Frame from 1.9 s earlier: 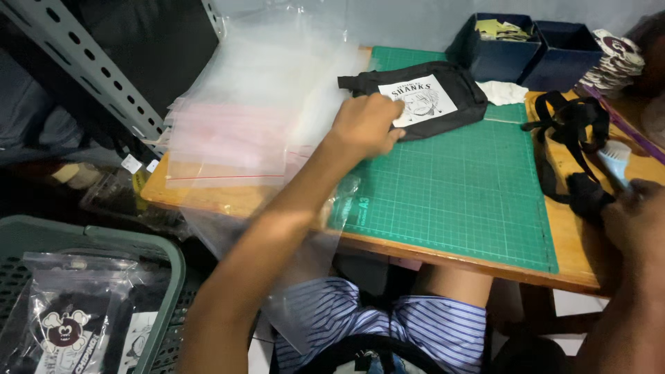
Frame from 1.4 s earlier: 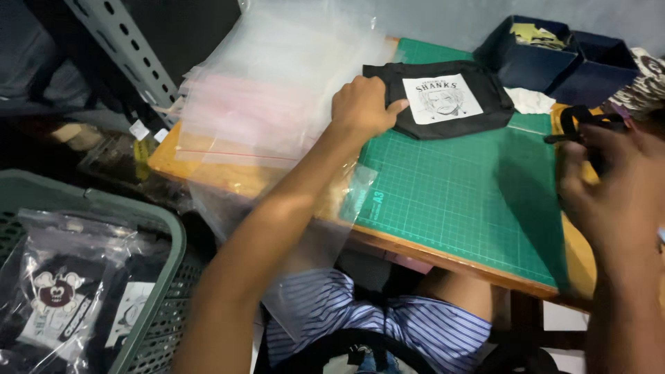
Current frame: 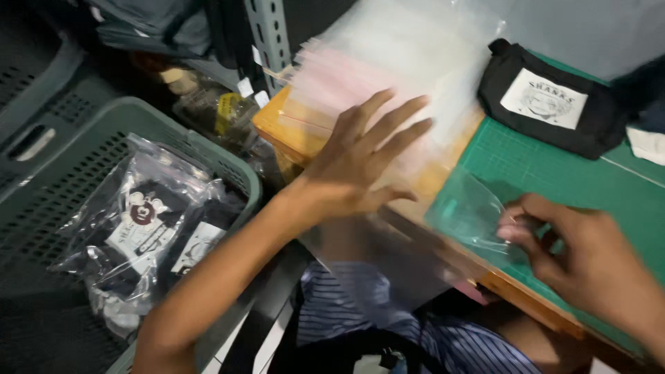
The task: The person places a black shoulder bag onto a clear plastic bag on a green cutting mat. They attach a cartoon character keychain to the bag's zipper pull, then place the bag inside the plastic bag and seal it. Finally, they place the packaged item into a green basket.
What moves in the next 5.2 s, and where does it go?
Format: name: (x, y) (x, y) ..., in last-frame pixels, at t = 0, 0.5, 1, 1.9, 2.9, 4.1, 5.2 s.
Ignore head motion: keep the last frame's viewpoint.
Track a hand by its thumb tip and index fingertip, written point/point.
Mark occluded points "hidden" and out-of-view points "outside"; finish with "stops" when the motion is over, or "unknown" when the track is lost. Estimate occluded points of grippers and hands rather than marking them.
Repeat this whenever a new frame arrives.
clear plastic zip bag: (400, 237) (606, 202) (505, 213) (563, 226) (552, 215) stops
black wiping cloth: outside outside outside outside outside (572, 186) (575, 274)
left hand: (417, 200)/(430, 123) (551, 82)/(517, 103) (460, 96)/(443, 111) (497, 262)/(536, 234) (505, 248)/(534, 209) (468, 219)/(480, 170) (474, 213)/(476, 174)
right hand: (504, 237)/(505, 232) outside (575, 258)/(574, 219) outside outside (588, 208)/(574, 173) (565, 323)/(577, 267)

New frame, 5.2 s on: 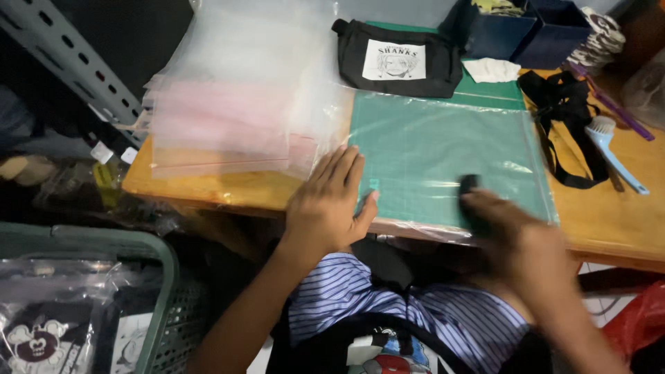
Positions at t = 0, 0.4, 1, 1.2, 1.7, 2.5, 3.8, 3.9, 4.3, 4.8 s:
black bag with Shanks print: (398, 61) (398, 61) (398, 61) (398, 61) (398, 61) (398, 61) (399, 64) (400, 64) (429, 27) (431, 171)
black wiping cloth: (473, 203) (473, 165) (427, 123) (487, 120) (457, 185) (515, 185) (599, 195) stops
left hand: (374, 191)/(361, 157) (372, 198)/(360, 160) (375, 197)/(357, 163) (378, 197)/(357, 164) (381, 195)/(362, 162) (429, 195)/(425, 151) (368, 60)/(345, 51) (359, 58)/(341, 52) (366, 5)/(353, 9) (394, 164)/(369, 129)
right hand: (482, 246)/(470, 197) (492, 202)/(470, 156) (440, 137)/(423, 120) (498, 127)/(484, 115) (482, 216)/(453, 183) (537, 212)/(515, 177) (448, 69)/(464, 79) (451, 74)/(461, 78) (515, 53)/(520, 43) (633, 206)/(638, 201)

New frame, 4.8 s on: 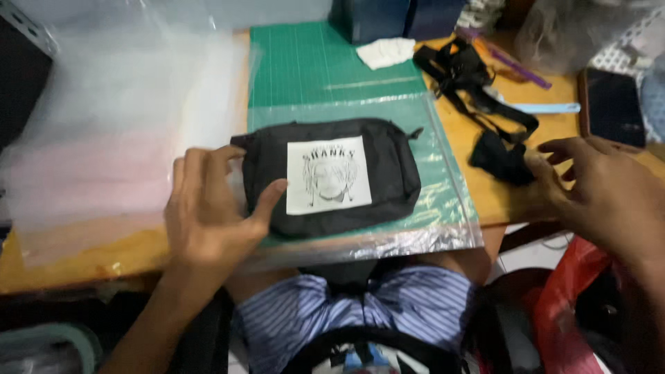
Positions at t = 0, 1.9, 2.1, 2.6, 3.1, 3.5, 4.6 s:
black bag with Shanks print: (330, 177) (339, 152) stops
light blue brush: (535, 107) (496, 120) (413, 158) (326, 140) (338, 80) (336, 59) (352, 69)
left hand: (277, 185)/(239, 156) (345, 215)/(334, 169) (340, 234)/(328, 193) (330, 237)/(327, 193) (334, 246)/(327, 195) (338, 185)/(327, 139) outside
right hand: (531, 162)/(540, 154) (525, 134)/(521, 148) (439, 147)/(457, 159) (334, 127)/(353, 131) (351, 93)/(357, 84) (367, 77)/(346, 58) (474, 2)/outside

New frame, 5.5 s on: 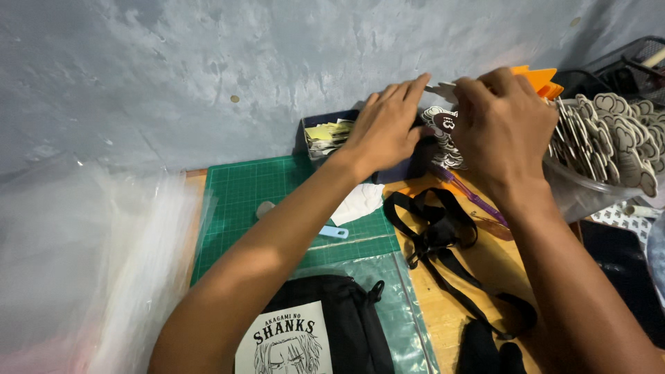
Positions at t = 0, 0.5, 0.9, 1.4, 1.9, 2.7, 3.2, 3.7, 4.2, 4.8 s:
cartoon character keychain tag: (444, 91) (346, 82) (320, 113) (300, 139) (246, 217) (259, 341) outside (232, 372) outside (264, 352)
small metal ball chain: hidden hidden hidden hidden (350, 149) (311, 342) (297, 331) (292, 323) (293, 322) (297, 330)
left hand: (423, 132)/(428, 73) (341, 95)/(333, 90) (313, 124)/(306, 85) (294, 152)/(303, 135) (243, 222)/(223, 230) (264, 337)/(265, 278) (258, 342)/(257, 339) (258, 347)/(247, 315) (225, 321)/(228, 318) outside/(253, 312)
right hand: (467, 93)/(459, 92) (405, 119)/(403, 115) (397, 138)/(380, 141) (387, 141)/(382, 133) (362, 124)/(373, 134) (299, 312)/(291, 305) (291, 336)/(286, 325) (298, 331)/(295, 321) (300, 325)/(301, 320) (300, 336)/(299, 332)

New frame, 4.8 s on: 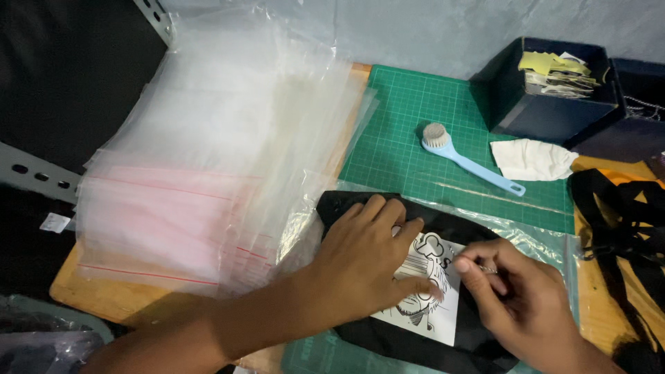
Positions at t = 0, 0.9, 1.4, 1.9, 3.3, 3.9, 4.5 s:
cartoon character keychain tag: (421, 265) (441, 259) (452, 267) (449, 269) (448, 242) (431, 263) (412, 240)
small metal ball chain: (460, 261) (480, 269) (469, 264) (469, 262) (455, 262) (464, 288) (479, 266)
left hand: (442, 299)/(415, 225) (453, 276)/(445, 212) (455, 278)/(458, 270) (467, 291)/(463, 274) (422, 247)/(454, 236) (410, 276)/(440, 258) (427, 240)/(440, 243)
right hand: (464, 268)/(462, 263) (469, 273)/(468, 268) (477, 268)/(478, 269) (474, 274)/(491, 269) (475, 260)/(467, 248) (467, 269)/(459, 259) (488, 255)/(480, 250)

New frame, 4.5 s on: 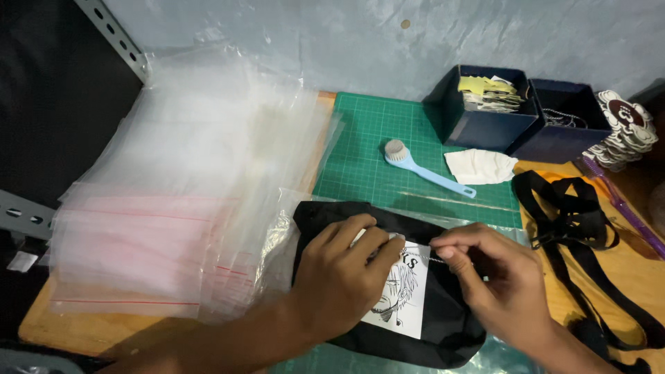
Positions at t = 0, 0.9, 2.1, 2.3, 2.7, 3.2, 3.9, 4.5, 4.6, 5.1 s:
small metal ball chain: (434, 259) (422, 252) (430, 264) (421, 248) (422, 248) (419, 244) (424, 238) (424, 247) (425, 248) (424, 242)
left hand: (388, 240)/(399, 241) (403, 259)/(397, 253) (413, 252)/(400, 251) (409, 247)/(398, 247) (405, 244)/(398, 245) (405, 242)/(398, 237) (408, 249)/(408, 242) stops
right hand: (442, 249)/(435, 246) (439, 249)/(430, 242) (433, 256)/(423, 239) (443, 249)/(436, 249) (428, 268)/(428, 238) (441, 252)/(437, 240) (433, 255)/(435, 224) (436, 255)/(431, 236) (434, 258)/(430, 236) (445, 245)/(440, 235)

